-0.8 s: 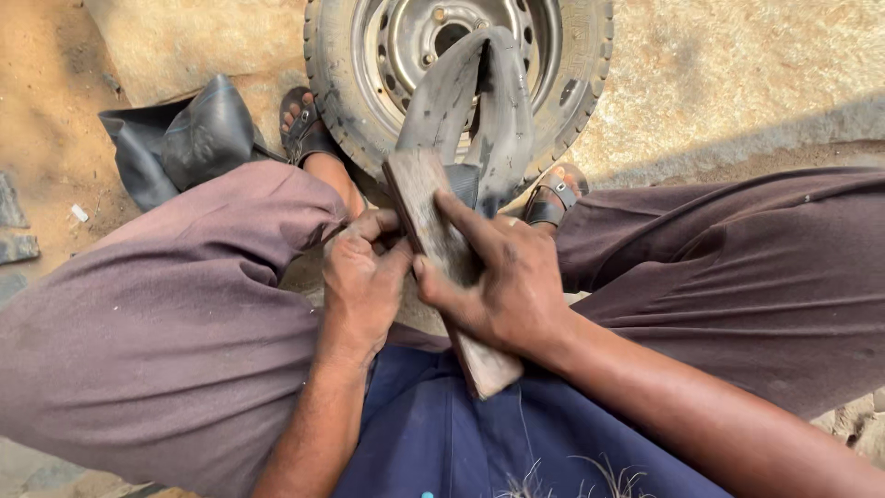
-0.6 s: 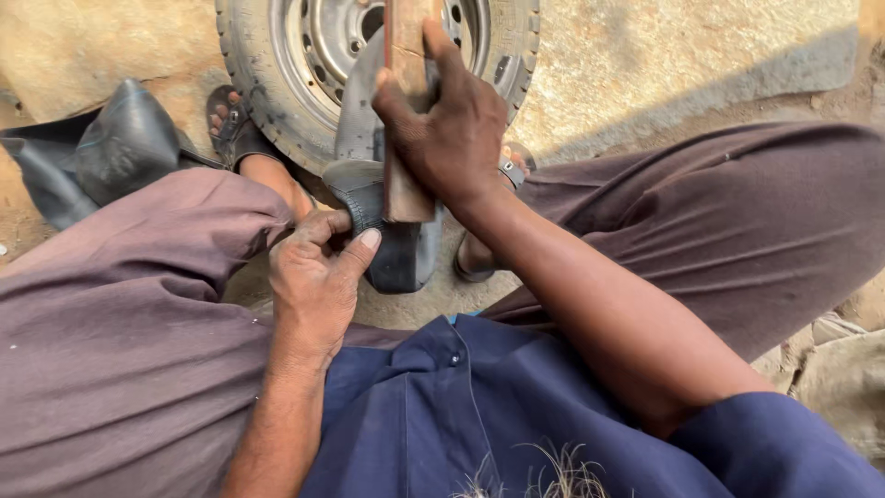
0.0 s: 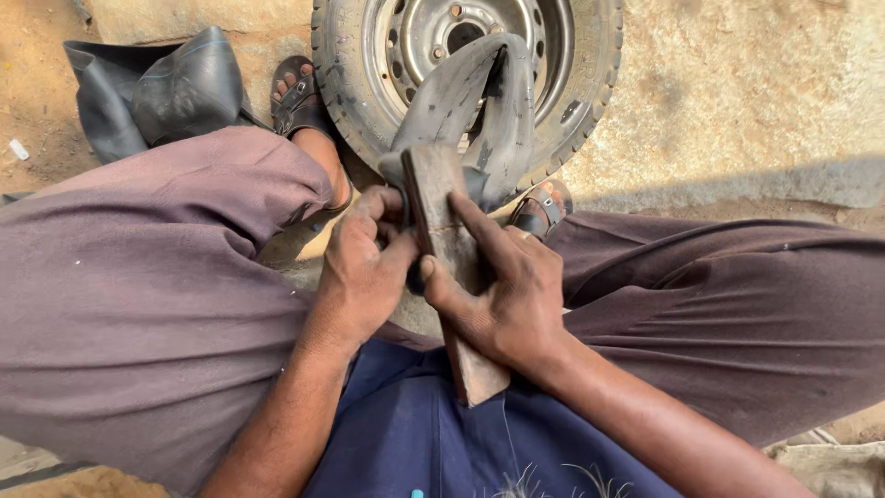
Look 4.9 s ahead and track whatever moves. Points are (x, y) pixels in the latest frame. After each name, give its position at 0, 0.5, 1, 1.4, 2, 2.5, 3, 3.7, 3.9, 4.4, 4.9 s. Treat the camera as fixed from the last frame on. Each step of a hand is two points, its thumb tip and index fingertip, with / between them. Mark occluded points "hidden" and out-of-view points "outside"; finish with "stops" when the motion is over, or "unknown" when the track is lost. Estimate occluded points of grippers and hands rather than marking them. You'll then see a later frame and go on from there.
wooden sanding block: (455, 274) (473, 175) (491, 117) (491, 120) (487, 218) (559, 166) (513, 121) (470, 213) (513, 131) (496, 216) (464, 287)
gray rubber inner tube: (456, 131) (429, 160) (436, 164) (437, 165) (436, 159) (445, 160) (448, 161) (477, 140) (449, 167) (442, 160) (461, 141)
left hand: (421, 231)/(421, 215) (438, 247)/(435, 222) (441, 254)/(436, 218) (444, 262)/(438, 219) (431, 250)/(437, 217) (431, 245)/(428, 207) (437, 261)/(430, 234) (437, 260)/(425, 240) (433, 257)/(424, 238) (431, 251)/(421, 227) (440, 251)/(439, 228)
right hand: (439, 224)/(475, 150) (454, 167)/(489, 112) (466, 98)/(517, 45) (475, 108)/(517, 62) (461, 193)/(497, 142) (571, 117)/(535, 128) (488, 108)/(549, 48) (453, 185)/(490, 120) (485, 102)/(535, 46) (468, 199)/(505, 126) (439, 231)/(471, 146)

